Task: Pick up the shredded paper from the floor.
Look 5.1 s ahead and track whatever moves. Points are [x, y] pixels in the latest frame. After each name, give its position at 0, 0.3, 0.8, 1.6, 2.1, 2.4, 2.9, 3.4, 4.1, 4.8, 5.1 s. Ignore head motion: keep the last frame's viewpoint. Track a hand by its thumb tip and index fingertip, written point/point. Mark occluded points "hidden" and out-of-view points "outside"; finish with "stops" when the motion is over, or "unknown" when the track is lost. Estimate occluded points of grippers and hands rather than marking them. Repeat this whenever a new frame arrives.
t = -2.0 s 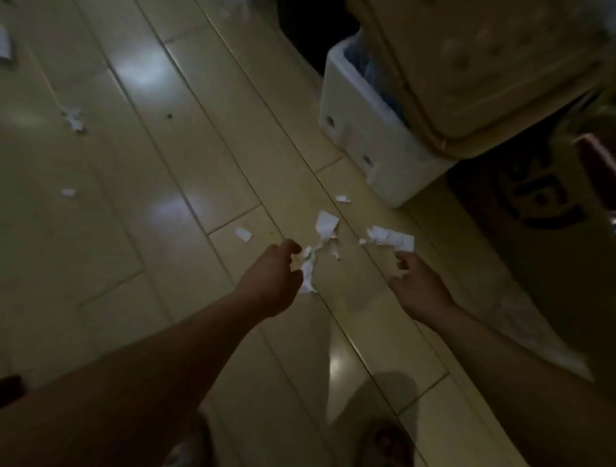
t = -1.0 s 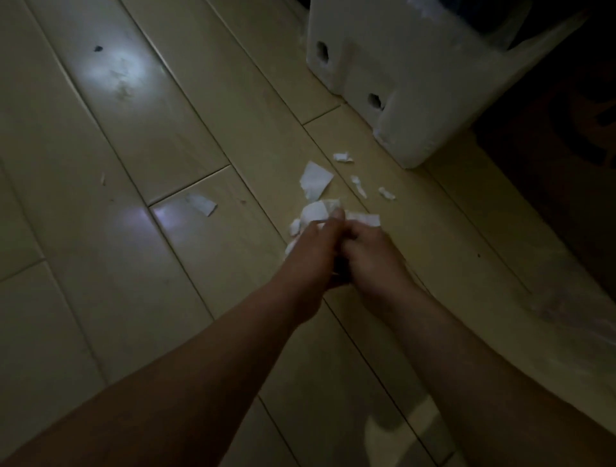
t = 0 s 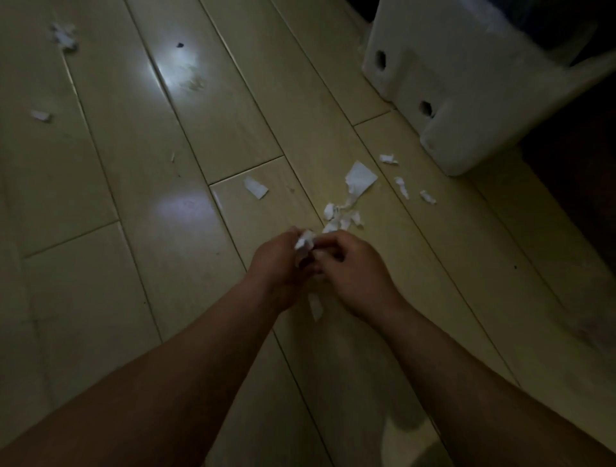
wad of shredded white paper: [305, 243] [268, 251] [303, 259] [265, 267] [275, 258] [250, 251] [254, 300] [302, 280] [287, 242] [273, 208] [227, 201]
long ragged white paper shred: [346, 202] [339, 212] [318, 232] hidden hidden hidden hidden hidden hidden hidden hidden
small crumpled paper bit: [388, 160] [388, 160] [388, 160] [388, 160] [388, 160] [388, 160] [388, 160] [388, 160] [388, 160] [310, 159] hidden
left hand: [304, 237]/[317, 237] [263, 231]/[278, 242] [304, 234]/[323, 243] [270, 249]/[277, 257] [291, 252]/[308, 264] [265, 247]/[275, 254] [260, 263]/[266, 282] [298, 250]/[315, 265] [287, 187]/[299, 205] [271, 176]/[282, 188] [224, 182]/[241, 188]
right hand: [319, 251]/[311, 240] [325, 246]/[334, 204] [314, 245]/[306, 247] [291, 280]/[290, 256] [290, 271]/[282, 269] [346, 249]/[356, 234] [297, 321]/[304, 318] [311, 257]/[309, 259] [398, 176]/[415, 183] [308, 162]/[317, 173] [232, 182]/[227, 181]

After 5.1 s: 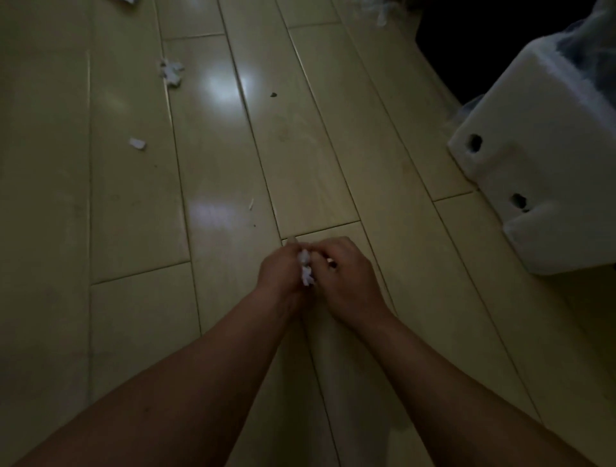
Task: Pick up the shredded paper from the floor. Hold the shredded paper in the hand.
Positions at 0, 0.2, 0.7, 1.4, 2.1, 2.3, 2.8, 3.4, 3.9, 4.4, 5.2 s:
wad of shredded white paper: [306, 270] [281, 231] [196, 102] [158, 116] [125, 128] [96, 124] [31, 117] [122, 100] outside [134, 52] outside
small rectangular paper scrap: [326, 248] [324, 247] [203, 62] hidden hidden hidden hidden hidden hidden hidden hidden
crumpled cross-shaped paper scrap: [171, 72] [171, 72] [171, 72] [171, 72] [171, 72] [171, 72] [171, 72] [171, 72] [171, 72] [164, 61] hidden
left hand: [301, 243]/[317, 253] [265, 226]/[277, 243] [200, 32]/[218, 84] [144, 164]/[143, 181] [107, 88]/[132, 109] [39, 10]/[73, 43] [22, 89]/[33, 111] [111, 67]/[127, 76] outside [121, 35]/[137, 46] outside
right hand: [317, 252]/[310, 248] [316, 253]/[327, 246] [203, 60]/[207, 67] [250, 221]/[249, 200] [130, 82]/[140, 92] [15, 4]/[16, 20] [128, 142]/[133, 134] [107, 69]/[102, 79] [142, 18]/[140, 3] [166, 58]/[169, 58] outside

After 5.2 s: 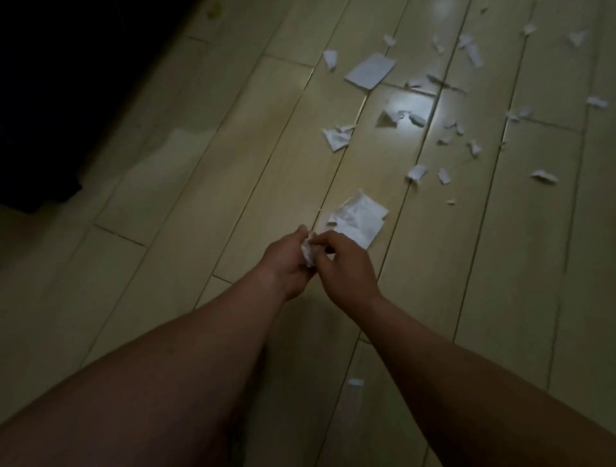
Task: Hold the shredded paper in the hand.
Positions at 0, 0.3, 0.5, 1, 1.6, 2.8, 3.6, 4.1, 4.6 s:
wad of shredded white paper: [309, 251] [307, 242] [309, 234] [265, 242] [284, 253] [267, 266] [239, 249] [255, 215] [327, 177]
large torn paper piece: [359, 219] [359, 219] [359, 219] [359, 219] [325, 226] [279, 259] hidden hidden hidden
left hand: [308, 231]/[322, 240] [318, 231]/[324, 230] [324, 219]/[336, 222] [279, 215]/[282, 224] [289, 217]/[304, 238] [270, 234]/[287, 242] [234, 216]/[258, 229] [262, 193]/[266, 194] [339, 163]/[356, 178]
right hand: [316, 246]/[308, 243] [317, 238]/[318, 238] [323, 228]/[325, 233] [350, 235]/[368, 223] [318, 219]/[314, 227] [272, 251]/[265, 253] [255, 228]/[255, 234] [277, 216]/[275, 220] [367, 155]/[331, 165]

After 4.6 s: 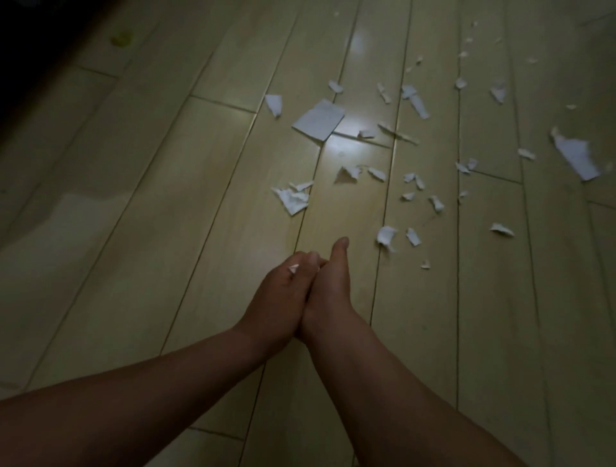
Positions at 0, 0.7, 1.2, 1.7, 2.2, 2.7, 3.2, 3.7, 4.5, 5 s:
wad of shredded white paper: [294, 270] [376, 112] [347, 255] [359, 251] [419, 252] [391, 274] [429, 276] [424, 263] [417, 266] [417, 281]
small crumpled paper scrap: [386, 236] [386, 236] [386, 236] [388, 222] hidden hidden hidden hidden hidden hidden
small oblong paper bit: [413, 237] [413, 237] [405, 228] hidden hidden hidden hidden hidden hidden hidden
left hand: [310, 255]/[331, 270] [392, 73]/[386, 101] [352, 225]/[355, 246] [357, 218]/[366, 231] [418, 230]/[425, 234] [381, 229]/[398, 263] [419, 245]/[438, 265] [421, 233]/[431, 247] [416, 239]/[426, 247] [416, 249]/[419, 267]
right hand: [339, 237]/[296, 253] [426, 236]/[435, 235] [405, 220]/[404, 222] [380, 224]/[384, 216] [435, 264]/[426, 240] [431, 279]/[434, 256] [442, 270]/[448, 272] [488, 260]/[476, 249] [425, 251]/[425, 247] [434, 275]/[440, 265]

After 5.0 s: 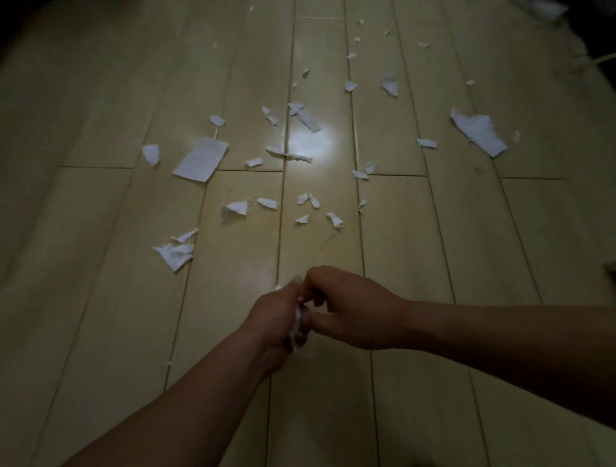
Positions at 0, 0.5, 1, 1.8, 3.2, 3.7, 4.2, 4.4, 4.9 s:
wad of shredded white paper: [296, 323] [376, 224] [424, 216] [427, 214] [429, 207] [432, 205] [307, 251] [302, 249] [329, 254]
large jagged paper strip: [478, 132] [478, 132] [478, 132] [464, 154] [428, 208] hidden hidden hidden hidden
left hand: [302, 281]/[307, 301] [400, 223]/[382, 240] [430, 247]/[414, 215] [433, 242]/[417, 214] [449, 222]/[423, 200] [442, 216]/[434, 206] [314, 245]/[314, 239] [306, 229]/[309, 242] [317, 214]/[339, 222]
right hand: [301, 317]/[309, 303] [431, 252]/[451, 234] [454, 195]/[468, 196] [466, 149]/[463, 157] [429, 208]/[428, 213] [434, 205]/[425, 211] [351, 213]/[348, 202] [330, 224]/[323, 208] [328, 224]/[326, 226]

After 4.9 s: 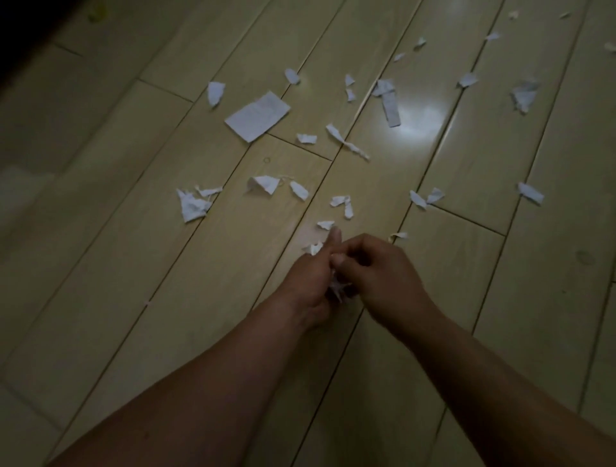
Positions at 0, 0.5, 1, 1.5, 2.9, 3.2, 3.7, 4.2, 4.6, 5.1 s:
wad of shredded white paper: [332, 279] [281, 254] [280, 254] [265, 258] [180, 252] [180, 250] [216, 262] [185, 235] [209, 214] [227, 206]
narrow paper sliver: [209, 191] [209, 191] [209, 191] [209, 191] [209, 191] [209, 191] [209, 191] [205, 191] [259, 157] hidden
left hand: [339, 232]/[362, 249] [269, 220]/[290, 228] [289, 230]/[291, 230] [265, 213]/[282, 221] [176, 219]/[178, 234] [178, 219]/[180, 232] [220, 224]/[227, 235] [193, 213]/[187, 220] [214, 192]/[205, 201] [234, 182]/[228, 189]
right hand: [339, 252]/[336, 254] [302, 290]/[282, 275] [324, 219]/[331, 227] [258, 230]/[259, 233] [199, 211]/[194, 193] [194, 209]/[199, 209] [218, 248]/[217, 244] [203, 198]/[206, 177] [259, 154]/[266, 160] [304, 140]/[308, 142]

